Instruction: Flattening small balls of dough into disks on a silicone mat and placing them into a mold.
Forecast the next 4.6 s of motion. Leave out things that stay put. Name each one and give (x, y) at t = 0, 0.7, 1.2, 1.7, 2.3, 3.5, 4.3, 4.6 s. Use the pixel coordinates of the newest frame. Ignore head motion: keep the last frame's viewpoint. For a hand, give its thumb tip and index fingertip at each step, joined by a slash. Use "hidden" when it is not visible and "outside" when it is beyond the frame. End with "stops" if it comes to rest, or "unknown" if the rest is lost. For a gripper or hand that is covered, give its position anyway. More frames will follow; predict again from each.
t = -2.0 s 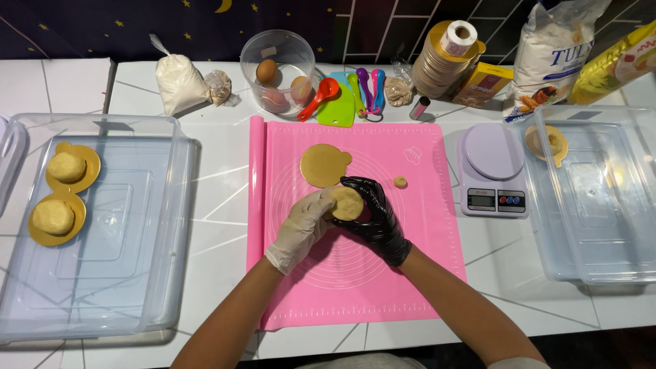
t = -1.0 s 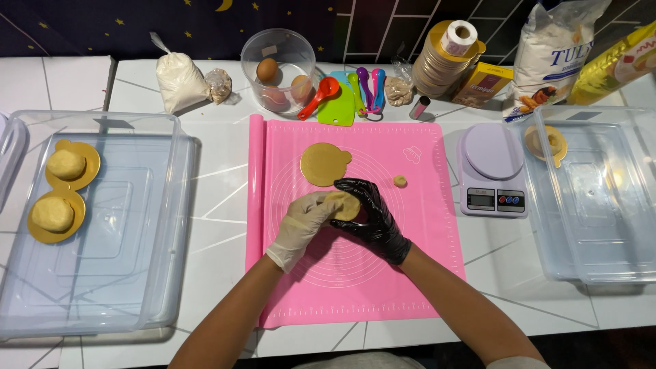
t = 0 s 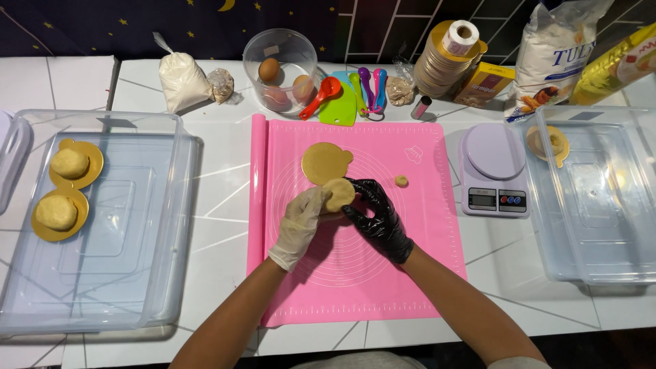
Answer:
large round piece of dough: (337, 195) (342, 209) (339, 200) (340, 206) (352, 212) (347, 207) (347, 208) (344, 203)
left hand: (326, 190)/(329, 188) (343, 204)/(338, 196) (341, 194)/(337, 184) (343, 203)/(338, 194) (338, 205)/(342, 204) (341, 203)/(343, 203) (341, 203)/(343, 194) (337, 199)/(338, 190)
right hand: (337, 209)/(347, 180) (350, 198)/(350, 189) (340, 205)/(345, 178) (345, 200)/(348, 185) (327, 229)/(341, 188) stops

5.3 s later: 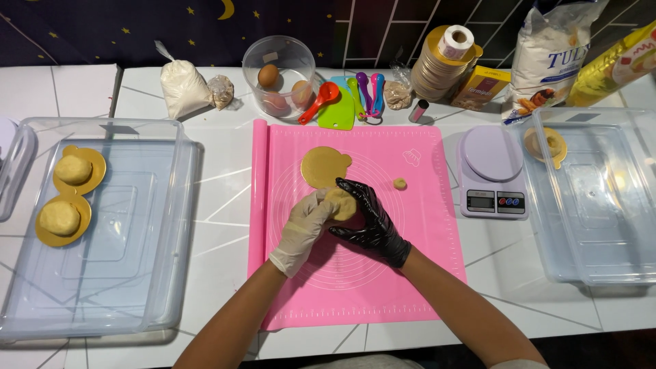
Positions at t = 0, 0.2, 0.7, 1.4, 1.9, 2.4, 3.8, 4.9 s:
right hand: (329, 226)/(342, 184) (332, 226)/(345, 185) (338, 205)/(346, 184) (345, 207)/(353, 182) (346, 208)/(352, 185) (345, 205)/(350, 183) (341, 208)/(343, 184) (348, 203)/(351, 190)

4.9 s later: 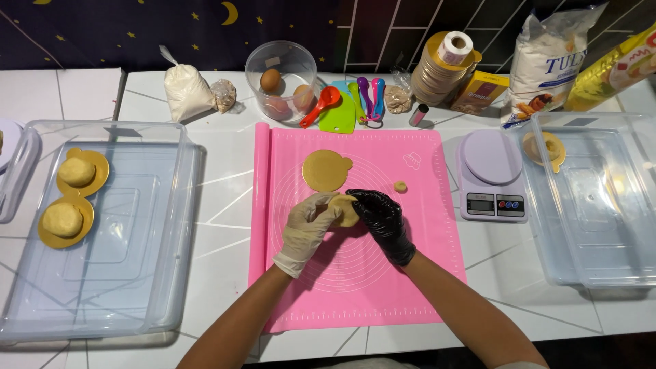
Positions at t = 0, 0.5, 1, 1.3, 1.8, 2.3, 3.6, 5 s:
left hand: (342, 205)/(333, 190) (339, 203)/(333, 194) (342, 212)/(338, 204) (343, 208)/(338, 199) (343, 206)/(337, 195) (343, 200)/(338, 191) (335, 203)/(331, 193) (350, 211)/(347, 198)
right hand: (348, 205)/(351, 192) (342, 207)/(344, 193) (349, 205)/(350, 191) (347, 205)/(350, 190) (346, 206)/(350, 188) (349, 204)/(352, 188) (342, 209)/(356, 179) (350, 204)/(354, 189)

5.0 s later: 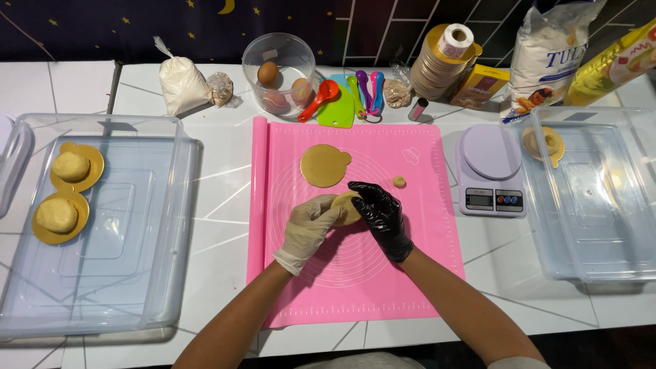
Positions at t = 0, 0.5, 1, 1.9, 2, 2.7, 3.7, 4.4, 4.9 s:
left hand: (349, 206)/(346, 193) (342, 204)/(338, 197) (335, 195)/(328, 183) (343, 201)/(334, 192) (343, 201)/(335, 192) (344, 202)/(340, 193) (343, 203)/(340, 193) (336, 198)/(336, 191) (338, 207)/(352, 208)
right hand: (349, 199)/(353, 183) (351, 197)/(354, 181) (351, 193)/(354, 180) (348, 200)/(350, 183) (349, 199)/(351, 183) (348, 199)/(348, 186) (351, 194)/(351, 183) (330, 227)/(343, 182) (329, 216)/(342, 182)

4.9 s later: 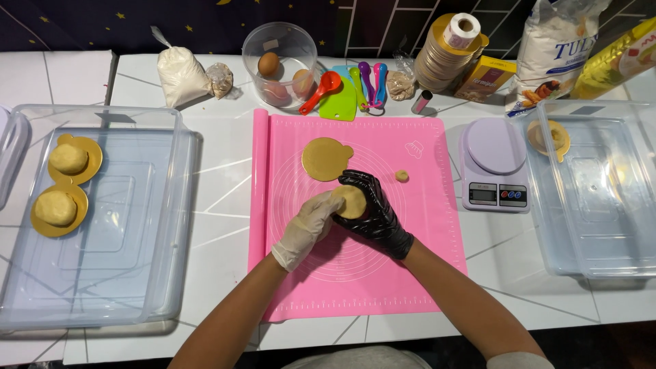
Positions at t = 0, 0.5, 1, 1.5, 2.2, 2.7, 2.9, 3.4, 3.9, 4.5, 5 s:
left hand: (340, 201)/(354, 202) (342, 197)/(348, 189) (343, 198)/(348, 192) (341, 193)/(343, 186) (352, 200)/(345, 187) (347, 198)/(341, 190) (337, 192)/(332, 182) (355, 198)/(348, 182) (351, 199)/(344, 183) (339, 192)/(333, 179) (344, 189)/(343, 176)
right hand: (330, 210)/(344, 176) (331, 207)/(347, 176) (329, 216)/(348, 173) (342, 198)/(348, 170) (345, 199)/(351, 175) (352, 191)/(355, 174) (345, 197)/(349, 177) (352, 189)/(353, 183) (355, 185)/(352, 181) (344, 200)/(344, 176) (350, 195)/(356, 178)

